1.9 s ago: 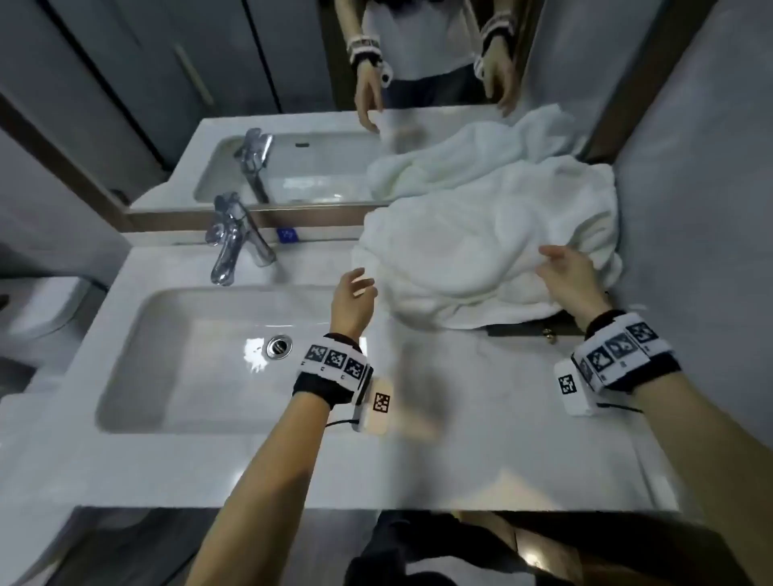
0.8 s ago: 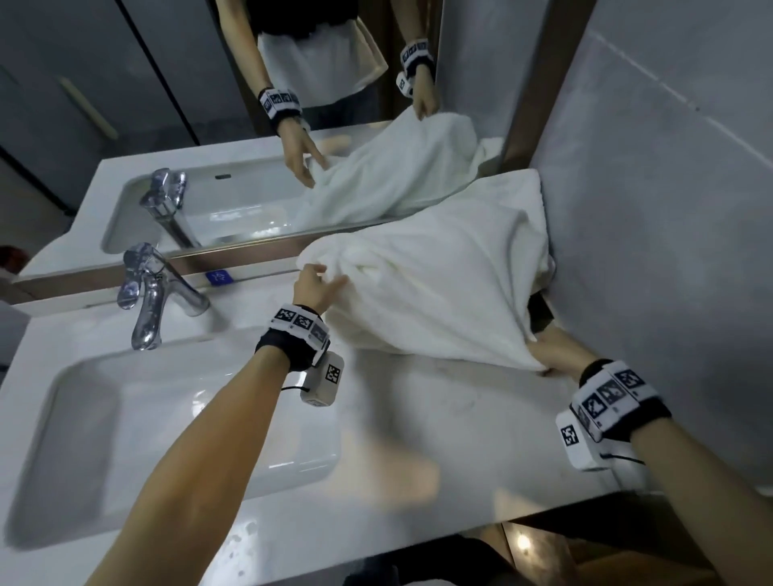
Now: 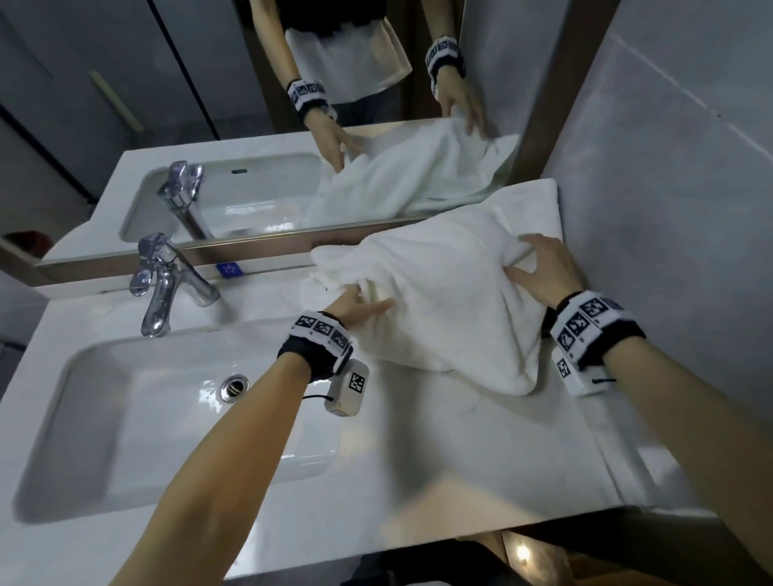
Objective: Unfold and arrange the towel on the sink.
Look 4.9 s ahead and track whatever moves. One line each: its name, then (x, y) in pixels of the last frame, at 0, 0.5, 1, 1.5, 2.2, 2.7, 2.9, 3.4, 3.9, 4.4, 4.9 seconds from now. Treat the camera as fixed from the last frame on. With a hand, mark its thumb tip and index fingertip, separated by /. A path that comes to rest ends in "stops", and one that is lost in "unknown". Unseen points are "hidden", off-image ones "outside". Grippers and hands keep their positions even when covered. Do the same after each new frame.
white towel with red logo: (441, 294) (442, 285) (439, 267) (444, 363) (443, 371) (468, 363) (468, 354) (472, 352) (439, 335) (409, 328) (410, 329)
left hand: (393, 300)/(365, 292) (395, 264)/(384, 272) (333, 245)/(332, 228) (356, 330)/(349, 342) (341, 295)/(346, 293) (443, 292)/(445, 291) (447, 289)/(446, 282) (455, 253)/(446, 254) (391, 208)/(383, 217) (332, 222)/(327, 229) (322, 238)/(318, 242)
right hand: (504, 269)/(523, 237) (505, 260)/(512, 247) (545, 211)/(558, 206) (504, 389)/(509, 377) (529, 287)/(549, 268) (523, 284)/(497, 239) (506, 285)/(484, 250) (528, 291)/(492, 281) (467, 304)/(480, 285) (472, 314)/(469, 284) (491, 307)/(502, 304)

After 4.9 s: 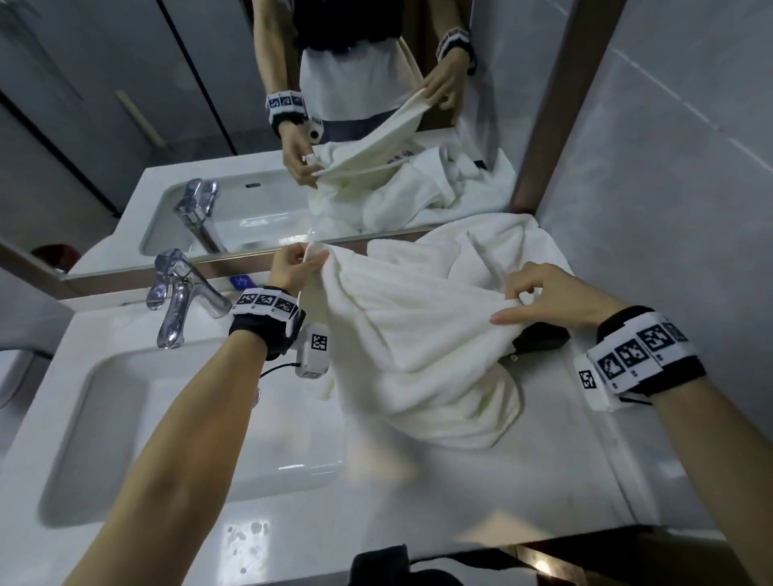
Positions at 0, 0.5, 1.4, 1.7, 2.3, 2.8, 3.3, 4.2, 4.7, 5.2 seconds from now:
white towel with red logo: (413, 342) (422, 339) (434, 376) (430, 379) (441, 380) (441, 381) (461, 352) (518, 319) (486, 283) (455, 318)
left hand: (328, 253)/(325, 256) (332, 263)/(327, 259) (394, 295)/(380, 297) (387, 306)/(369, 311) (391, 310)/(387, 305) (381, 312)/(379, 301) (406, 327)/(398, 314) (483, 299)/(462, 306) (388, 265)/(379, 258) (362, 327)/(345, 328)
right hand: (493, 321)/(504, 318) (534, 280)/(547, 285) (397, 311)/(402, 291) (403, 315)/(397, 295) (406, 292)/(405, 285) (395, 308)/(400, 299) (456, 237)/(457, 218) (585, 158)/(594, 139) (647, 128)/(656, 114) (568, 217)/(564, 206)

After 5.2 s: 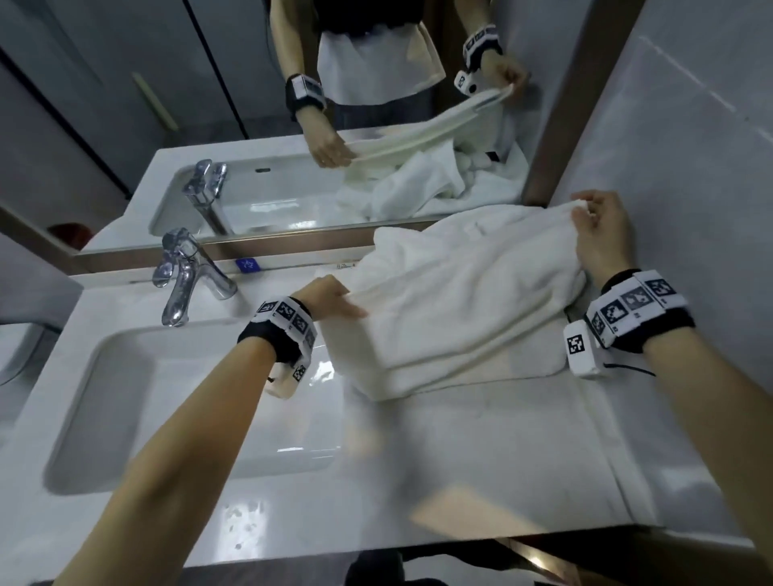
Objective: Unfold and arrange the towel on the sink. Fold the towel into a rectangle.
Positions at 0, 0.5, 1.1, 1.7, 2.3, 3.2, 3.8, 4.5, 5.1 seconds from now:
white towel with red logo: (459, 308) (463, 324) (460, 340) (474, 340) (458, 382) (446, 341) (447, 350) (452, 371) (453, 383)
left hand: (365, 314)/(348, 315) (353, 325)/(343, 344) (350, 330)/(350, 330) (285, 290)/(295, 311) (329, 324)/(313, 323) (336, 325)/(335, 341) (336, 364)/(337, 370) (329, 390)/(324, 394) (330, 415)/(316, 426)
right hand: (580, 209)/(577, 198) (549, 256)/(567, 251) (585, 280)/(588, 287) (653, 268)/(632, 276) (606, 287)/(600, 298) (541, 312)/(542, 328) (570, 362)/(577, 389) (576, 388)/(581, 407) (586, 422)/(589, 419)

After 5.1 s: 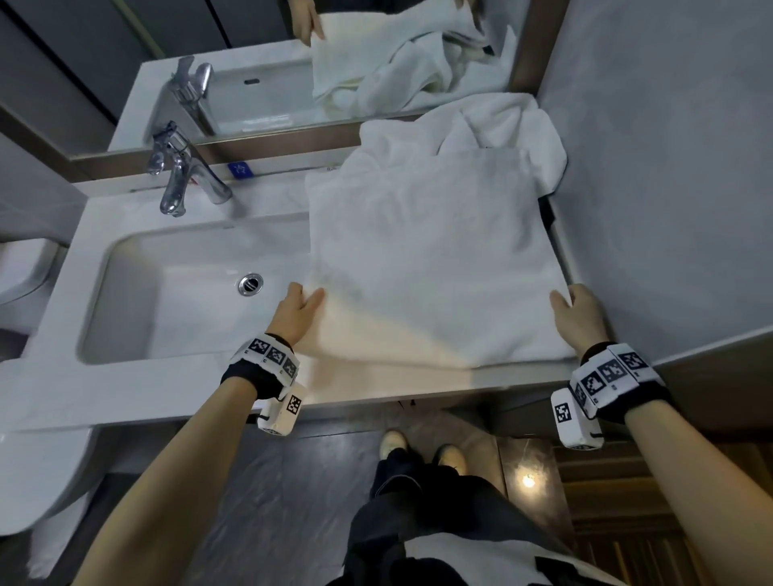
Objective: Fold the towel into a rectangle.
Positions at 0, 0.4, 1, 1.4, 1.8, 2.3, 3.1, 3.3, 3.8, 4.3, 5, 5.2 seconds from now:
white towel with red logo: (432, 261) (433, 263) (433, 264) (433, 238) (424, 207) (424, 211) (418, 240) (418, 271) (421, 266) (425, 323) (434, 292) (432, 289)
left hand: (320, 291)/(308, 302) (313, 332)/(301, 321) (308, 360)/(317, 336) (295, 281)/(299, 276) (290, 207)/(291, 215) (317, 189)/(311, 191) (291, 227)/(288, 229) (289, 251)/(286, 248) (285, 305)/(289, 282) (289, 308)/(290, 302) (321, 271)/(304, 271) (324, 261)/(305, 275)
right hand: (553, 291)/(559, 294) (566, 349)/(572, 324) (554, 327)/(557, 319) (570, 241)/(570, 255) (556, 153)/(556, 164) (528, 149)/(535, 155) (521, 182)/(522, 195) (522, 207)/(525, 217) (577, 260)/(567, 249) (568, 347)/(553, 329) (527, 261)/(542, 259) (525, 245)/(532, 256)

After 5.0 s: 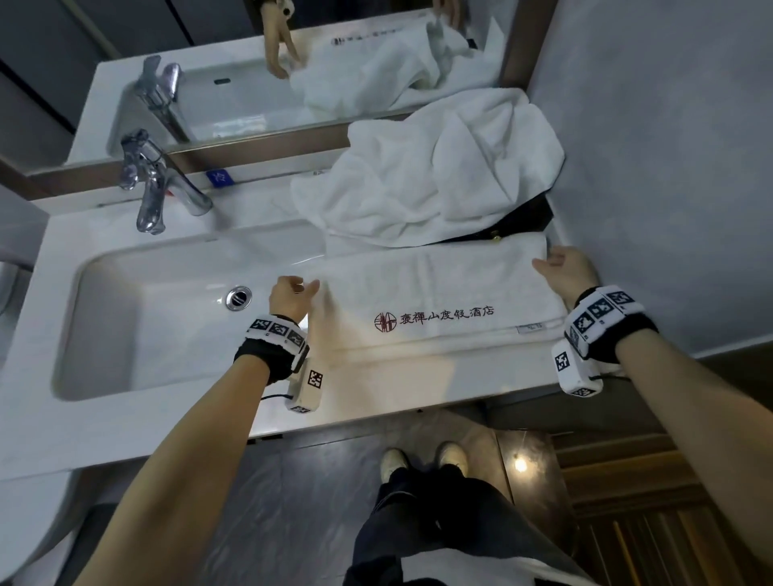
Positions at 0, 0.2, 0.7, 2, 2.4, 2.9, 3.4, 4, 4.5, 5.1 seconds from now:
white towel with red logo: (437, 297) (436, 295) (433, 298) (437, 301) (436, 303) (438, 301) (459, 292) (399, 299) (395, 306) (394, 306)
left hand: (318, 283)/(299, 283) (321, 272)/(302, 289) (311, 277)/(306, 288) (390, 304)/(374, 272) (392, 309)/(365, 259) (425, 351)/(423, 269) (478, 341)/(452, 262) (348, 329)/(334, 325) (306, 310)/(308, 304) (384, 299)/(367, 267)
right hand: (531, 260)/(544, 257) (528, 244)/(533, 255) (544, 256)/(544, 258) (474, 300)/(478, 270) (552, 303)/(554, 280) (531, 310)/(545, 308) (508, 266)/(513, 225) (374, 297)/(376, 257) (348, 312)/(354, 291) (403, 300)/(408, 263)

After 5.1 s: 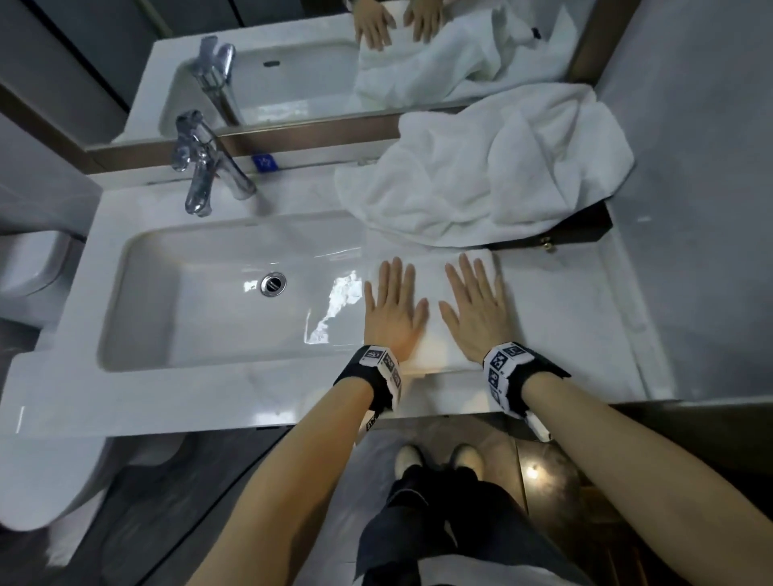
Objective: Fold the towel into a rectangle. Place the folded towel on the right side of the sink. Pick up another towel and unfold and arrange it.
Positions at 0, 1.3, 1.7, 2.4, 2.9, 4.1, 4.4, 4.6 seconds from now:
white towel with red logo: (432, 308) (556, 296) (559, 321) stops
white towel: (483, 169) (483, 169) (485, 167) (468, 157) (474, 196) (477, 299) (467, 295) (461, 302)
left hand: (424, 300)/(408, 266) (516, 245)/(517, 219) (445, 173)/(418, 129) (408, 119)/(402, 109) (385, 175)/(392, 177) (451, 274)/(454, 253) (410, 244)/(402, 247) (410, 241)/(384, 260)
right hand: (443, 303)/(452, 265) (595, 252)/(587, 227) (520, 173)/(541, 161) (518, 114)/(534, 99) (516, 141)/(514, 143) (570, 230)/(573, 244) (554, 232)/(552, 237) (528, 263)/(538, 272)

